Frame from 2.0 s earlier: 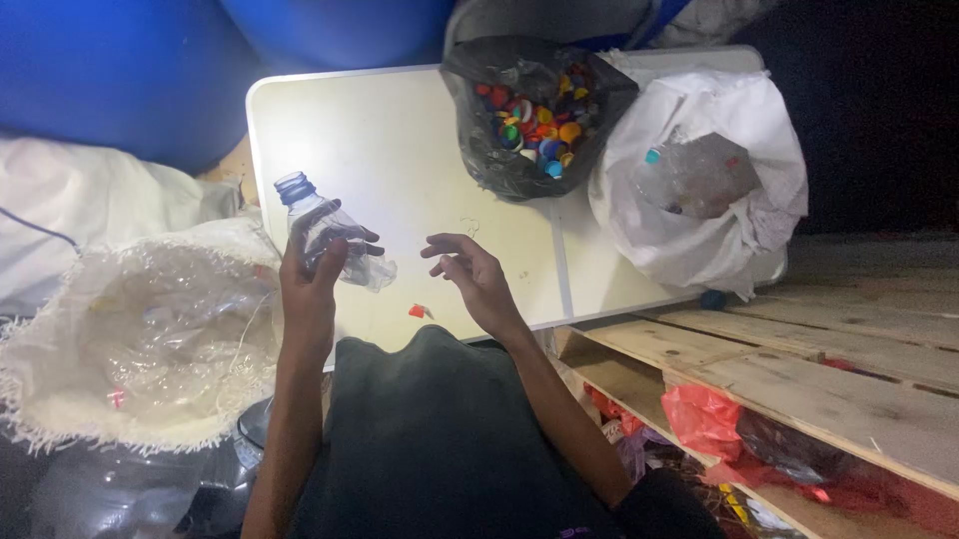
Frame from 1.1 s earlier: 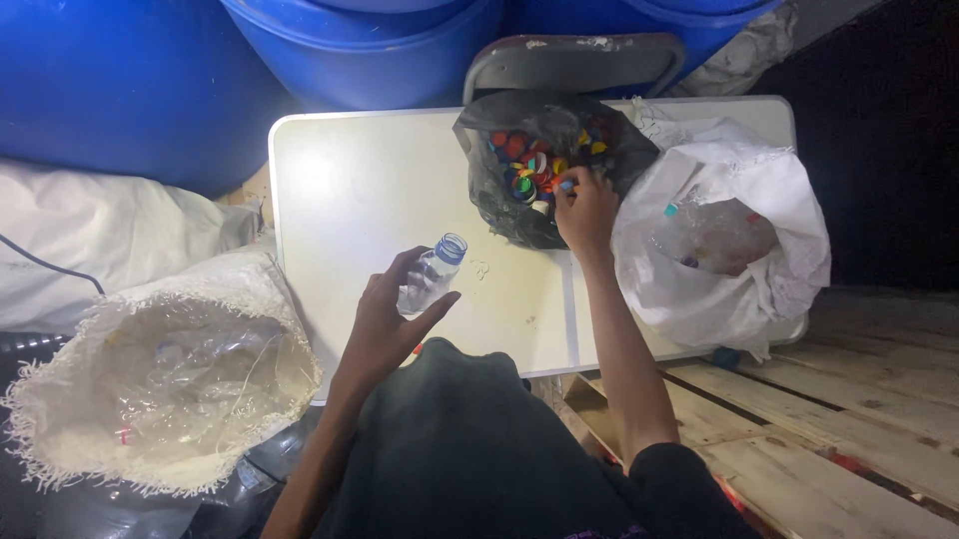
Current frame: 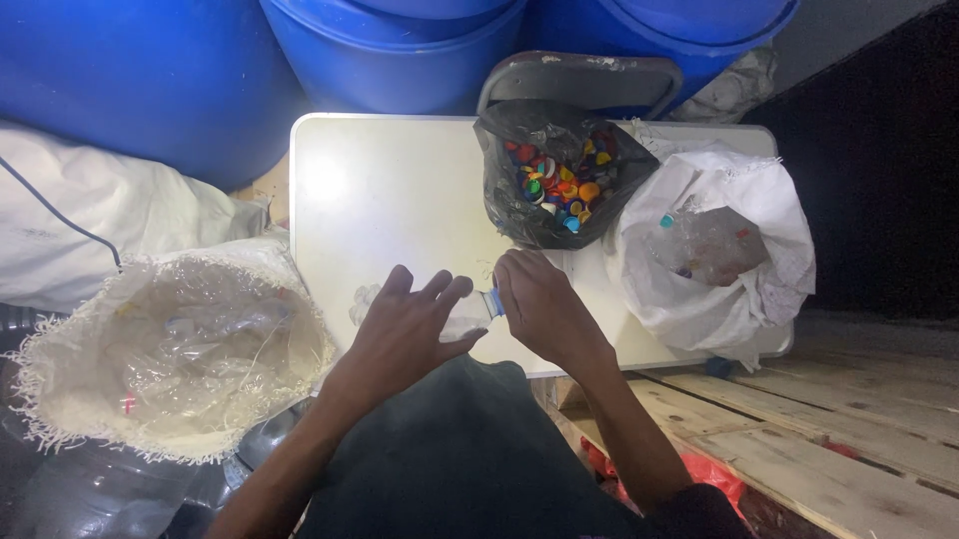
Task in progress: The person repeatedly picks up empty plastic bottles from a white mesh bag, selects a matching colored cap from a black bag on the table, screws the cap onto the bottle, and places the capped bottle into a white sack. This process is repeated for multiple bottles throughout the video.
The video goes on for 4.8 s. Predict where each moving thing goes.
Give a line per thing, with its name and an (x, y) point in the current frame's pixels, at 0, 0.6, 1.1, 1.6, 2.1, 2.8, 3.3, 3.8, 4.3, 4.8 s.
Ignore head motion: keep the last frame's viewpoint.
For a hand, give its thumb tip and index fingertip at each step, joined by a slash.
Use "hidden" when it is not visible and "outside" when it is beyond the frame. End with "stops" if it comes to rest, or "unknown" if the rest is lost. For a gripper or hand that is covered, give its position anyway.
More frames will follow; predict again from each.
clear plastic bottle with blue neck: (427, 307) (435, 310) (440, 309) (442, 284) (532, 303) (716, 261) (716, 261) hidden hidden hidden
light blue bottle cap: (496, 302) (503, 308) (502, 314) (510, 297) (550, 255) (691, 212) stops
crumpled clear bottle with purple neck ring: hidden hidden hidden hidden hidden hidden hidden hidden (175, 419) (201, 368)
left hand: (480, 340)/(458, 294) (484, 350)/(466, 303) (489, 355)/(480, 309) (503, 334)/(498, 277) (589, 319)/(570, 277) (567, 329)/(564, 312) (431, 297)/(436, 292) (201, 390)/(127, 411) (193, 405)/(139, 414) (225, 354)/(182, 317)
right hand: (498, 273)/(502, 275) (516, 296)/(523, 312) (520, 306)/(527, 315) (545, 296)/(521, 315) (525, 343)/(541, 312) (675, 306)/(680, 292) (472, 309)/(453, 297) (308, 372)/(298, 371) (272, 389)/(261, 389) (264, 403)/(258, 342)

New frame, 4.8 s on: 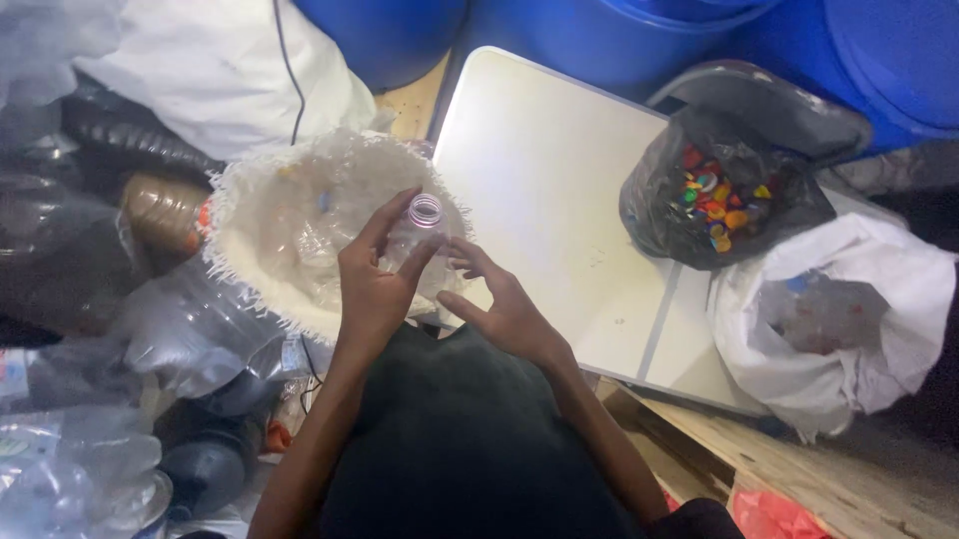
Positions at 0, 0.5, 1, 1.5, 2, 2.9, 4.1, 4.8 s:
crumpled clear bottle with purple neck ring: (415, 243) (585, 262) (673, 248) (669, 239) (658, 239) (663, 237) (669, 244) (658, 272)
dark blue bottle cap: hidden hidden hidden hidden hidden hidden (775, 237) (727, 270)
left hand: (441, 240)/(418, 188) (606, 253)/(605, 224) (697, 237)/(692, 215) (696, 225)/(688, 208) (687, 232)/(680, 214) (694, 235)/(683, 214) (709, 250)/(691, 220) (689, 295)/(678, 260)
right hand: (441, 298)/(448, 239) (584, 317)/(576, 272) (763, 230)/(760, 221) (745, 207)/(755, 211) (738, 207)/(747, 203) (766, 216)/(768, 212) (753, 239)/(772, 235) (719, 291)/(721, 257)

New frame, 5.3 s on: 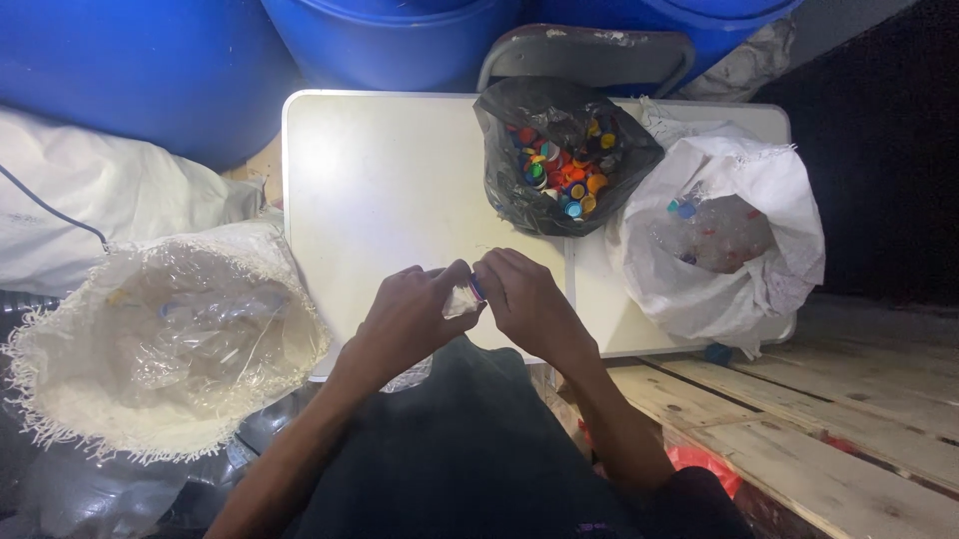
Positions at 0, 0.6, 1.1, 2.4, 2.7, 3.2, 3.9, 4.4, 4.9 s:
crumpled clear bottle with purple neck ring: (432, 326) (414, 310) (486, 298) hidden hidden hidden hidden hidden hidden
dark blue bottle cap: (478, 284) (477, 288) (485, 237) hidden hidden hidden hidden hidden hidden
small clear bottle with red neck ring: hidden hidden hidden hidden hidden hidden (105, 358) (240, 327) (418, 306)
left hand: (476, 312)/(463, 279) (465, 301)/(460, 278) (517, 262)/(499, 251) (401, 302)/(404, 290) (283, 335)/(289, 320) (192, 369)/(117, 392) (138, 365)/(97, 370) (278, 340)/(233, 296) (445, 314)/(431, 276)
right hand: (476, 274)/(482, 280) (481, 266)/(484, 305) (504, 313)/(494, 287) (475, 298)/(453, 293) (322, 351)/(306, 342) (273, 335)/(252, 305) (226, 325)/(220, 293) (241, 321)/(249, 295) (435, 291)/(436, 277)

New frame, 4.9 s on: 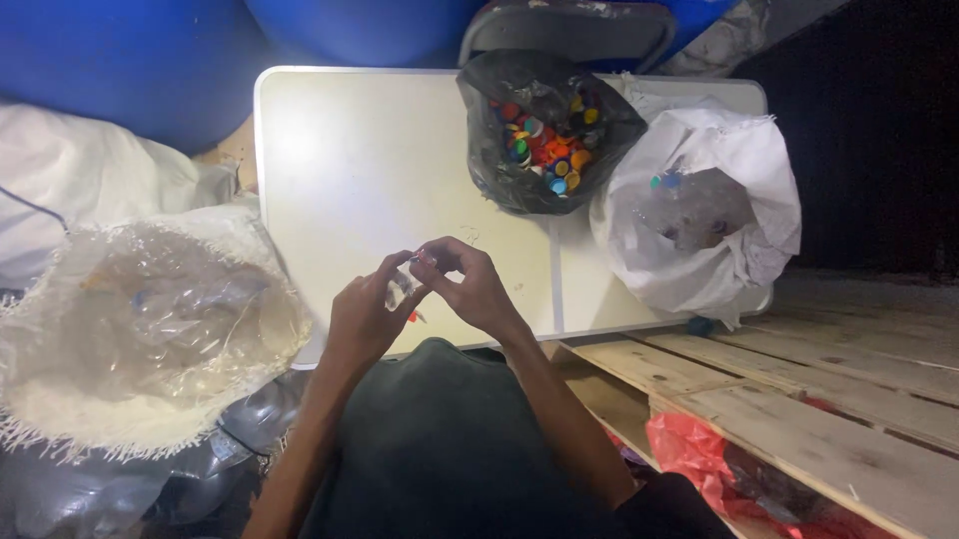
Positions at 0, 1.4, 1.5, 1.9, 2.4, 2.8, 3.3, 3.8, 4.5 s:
small clear bottle with red neck ring: (400, 284) (462, 243) (460, 242) (417, 258) (426, 307) (428, 339) (444, 336) (704, 285) hidden
red bottle cap: hidden (504, 185) (486, 203) (448, 223) (464, 283) (465, 329) (610, 290) (714, 263) hidden
left hand: (428, 291)/(412, 254) (487, 245)/(471, 227) (487, 240)/(469, 225) (455, 254)/(437, 236) (461, 309)/(457, 294) (456, 351)/(449, 318) (451, 361)/(441, 308) (481, 340)/(472, 296) (275, 312)/(274, 300)
right hand: (417, 267)/(417, 254) (515, 190)/(514, 183) (494, 205)/(490, 195) (455, 234)/(446, 215) (469, 289)/(458, 272) (472, 317)/(476, 330) (459, 323)/(455, 331) (702, 281)/(733, 281) (313, 349)/(301, 335)

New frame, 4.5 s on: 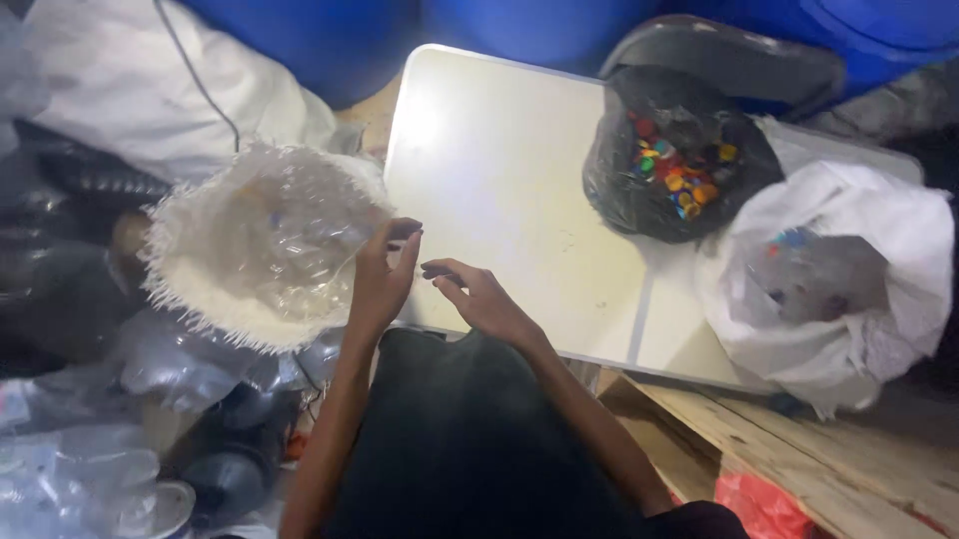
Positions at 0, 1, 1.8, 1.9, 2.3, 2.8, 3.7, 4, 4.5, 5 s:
crumpled clear plastic bottle: hidden (289, 232) (495, 247) (527, 253) (589, 234) (598, 218) (595, 225) (589, 230) (572, 254) (577, 272)
white bottle cap: hidden hidden hidden hidden hidden (727, 183) (689, 195) (649, 219) (633, 256) (615, 282)
black plastic bag of colored caps: (676, 156) (676, 156) (676, 156) (676, 156) (676, 156) (708, 159) (688, 170) stops
left hand: (416, 236)/(416, 226) (298, 235)/(244, 222) (503, 296)/(485, 201) (533, 290)/(541, 216) (601, 263)/(607, 203) (611, 242)/(617, 186) (611, 255)/(609, 202) (610, 258)/(614, 196) (588, 277)/(610, 218) (584, 280)/(628, 245)
right hand: (436, 281)/(426, 266) (373, 274)/(370, 244) (516, 254)/(523, 225) (543, 257)/(546, 229) (718, 201)/(712, 195) (816, 129)/(814, 107) (672, 213)/(683, 190) (631, 244)/(638, 210) (623, 258)/(630, 256) (632, 265)/(622, 274)

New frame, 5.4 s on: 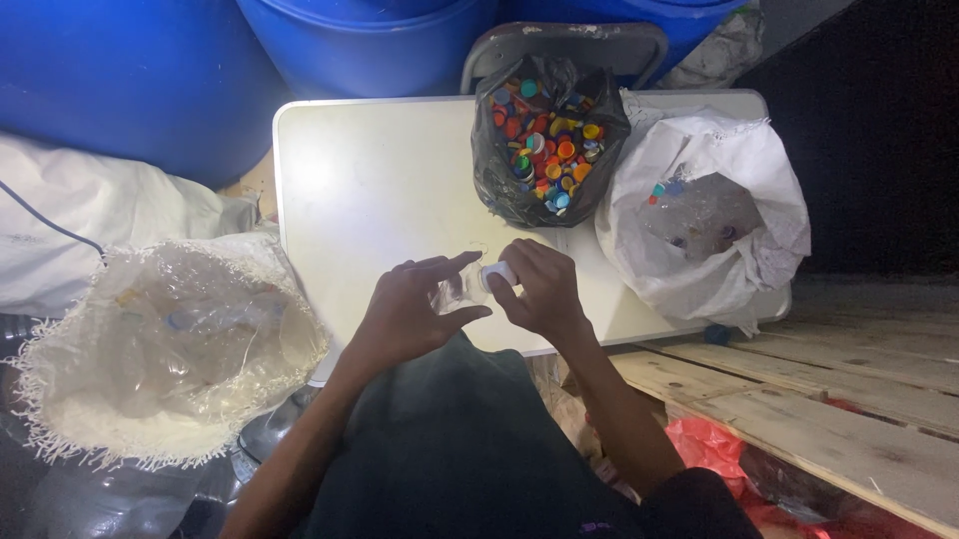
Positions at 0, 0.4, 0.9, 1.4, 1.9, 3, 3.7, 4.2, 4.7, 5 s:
crumpled clear plastic bottle: (451, 290) (450, 289) (454, 257) (453, 235) (457, 225) (462, 219) (452, 254) (458, 262) (464, 269) (463, 276)
white bottle cap: (499, 275) (498, 281) (534, 215) (552, 155) stops
white bottle cap: hidden hidden hidden hidden hidden (516, 208) (497, 248) (507, 249) (511, 263) (508, 271)
left hand: (485, 313)/(479, 252) (466, 301)/(475, 253) (472, 271)/(469, 216) (478, 258)/(470, 205) (480, 248)/(471, 197) (482, 241)/(477, 183) (464, 263)/(476, 206) (471, 277)/(486, 212) (486, 284)/(495, 222) (484, 293)/(495, 230)
right hand: (495, 265)/(507, 269) (497, 260)/(505, 291) (529, 204)/(524, 235) (544, 169)/(546, 154) (535, 210)/(524, 177) (509, 224)/(509, 193) (499, 233)/(496, 250) (507, 259)/(518, 234) (507, 278)/(520, 246) (514, 290)/(521, 263)

